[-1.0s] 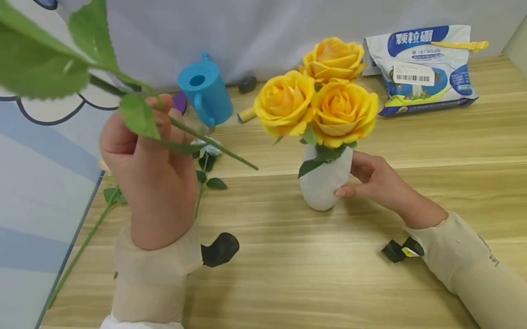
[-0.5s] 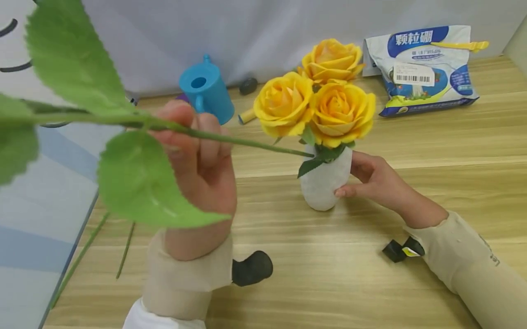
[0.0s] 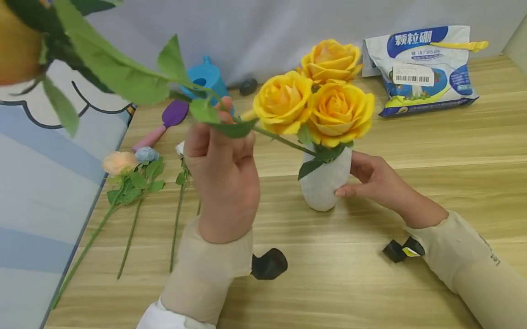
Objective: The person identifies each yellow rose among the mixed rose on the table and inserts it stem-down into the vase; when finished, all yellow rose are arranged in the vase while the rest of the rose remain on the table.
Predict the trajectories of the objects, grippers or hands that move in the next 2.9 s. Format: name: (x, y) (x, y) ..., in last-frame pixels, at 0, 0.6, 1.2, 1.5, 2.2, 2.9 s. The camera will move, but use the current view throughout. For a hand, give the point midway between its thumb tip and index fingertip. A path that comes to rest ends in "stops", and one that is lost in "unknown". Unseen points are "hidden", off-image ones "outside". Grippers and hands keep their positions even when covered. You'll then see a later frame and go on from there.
yellow rose with leafy stem: (104, 102) (96, 64) (200, 50) (216, 90) (288, 131) (303, 136)

